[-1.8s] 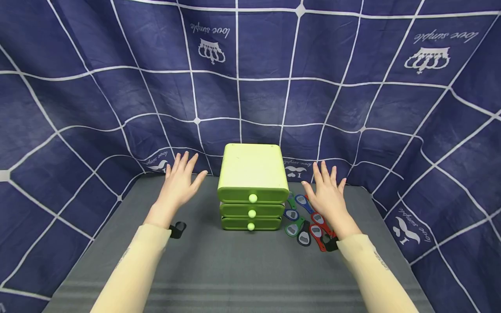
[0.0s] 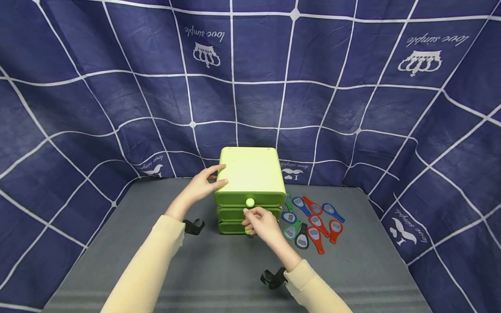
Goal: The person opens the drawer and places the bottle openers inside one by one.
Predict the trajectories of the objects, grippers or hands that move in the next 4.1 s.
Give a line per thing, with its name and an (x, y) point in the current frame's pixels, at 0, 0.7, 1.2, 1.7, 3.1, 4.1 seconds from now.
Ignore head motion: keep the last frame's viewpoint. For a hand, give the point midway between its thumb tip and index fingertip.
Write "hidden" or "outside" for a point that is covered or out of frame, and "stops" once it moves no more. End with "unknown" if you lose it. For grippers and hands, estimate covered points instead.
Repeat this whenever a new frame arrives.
green plastic drawer with round knob: (250, 199) (250, 199) (250, 200) (248, 210) (249, 223) (249, 223)
right hand: (241, 214) (241, 204) (241, 205) (240, 218) (249, 250) (319, 240)

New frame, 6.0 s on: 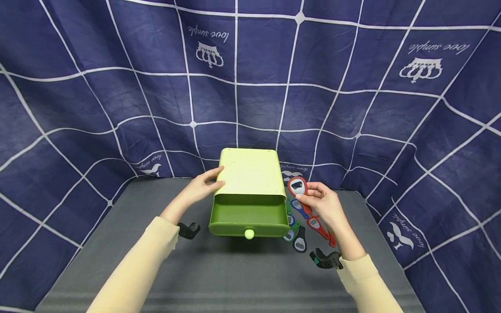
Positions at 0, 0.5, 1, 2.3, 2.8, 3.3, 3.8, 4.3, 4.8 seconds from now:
red bottle opener: (301, 191) (260, 200) (247, 213) (243, 220) stops
right hand: (298, 193) (259, 199) (243, 212) (258, 201) (303, 190) (300, 222) (298, 238) (300, 244) (299, 246)

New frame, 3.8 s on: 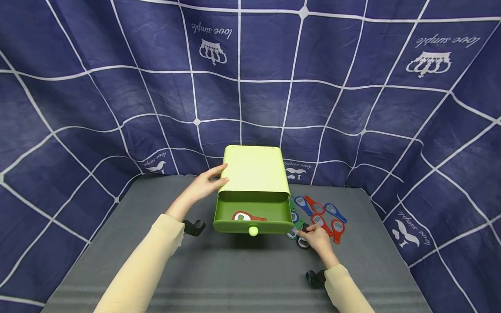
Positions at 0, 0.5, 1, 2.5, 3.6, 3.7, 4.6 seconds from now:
black bottle opener: (303, 239) (303, 238) (304, 236) (319, 202) (261, 189) (257, 191) (252, 214)
right hand: (302, 235) (304, 242) (303, 243) (324, 206) (268, 188) (263, 191) (256, 212)

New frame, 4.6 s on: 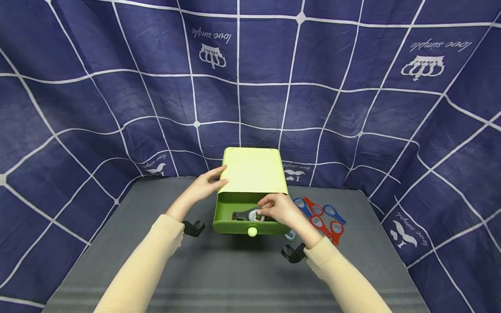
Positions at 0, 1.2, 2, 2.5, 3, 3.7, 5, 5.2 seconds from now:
green bottle opener: (291, 234) (291, 234) (291, 234) (291, 234) (294, 229) (294, 229) (312, 207) (311, 197)
right hand: (255, 212) (301, 188) (296, 223) (294, 234) (292, 238) (292, 237) (317, 216) (319, 204)

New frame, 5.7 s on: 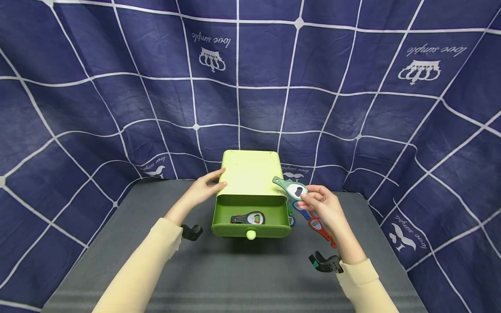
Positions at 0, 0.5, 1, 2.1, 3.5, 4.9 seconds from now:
green bottle opener: (292, 189) (265, 203) (251, 217) stops
right hand: (302, 194) (275, 205) (258, 214) (289, 196) (333, 234) (335, 240)

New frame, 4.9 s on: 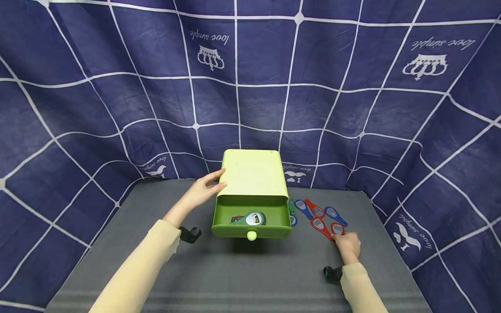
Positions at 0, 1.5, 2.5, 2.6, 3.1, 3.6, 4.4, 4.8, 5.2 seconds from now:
red bottle opener: (337, 232) (302, 192) (245, 212) (244, 215) stops
right hand: (338, 240) (305, 199) (249, 217) (248, 218) (249, 216) (255, 212) (238, 264) (240, 245) (242, 239)

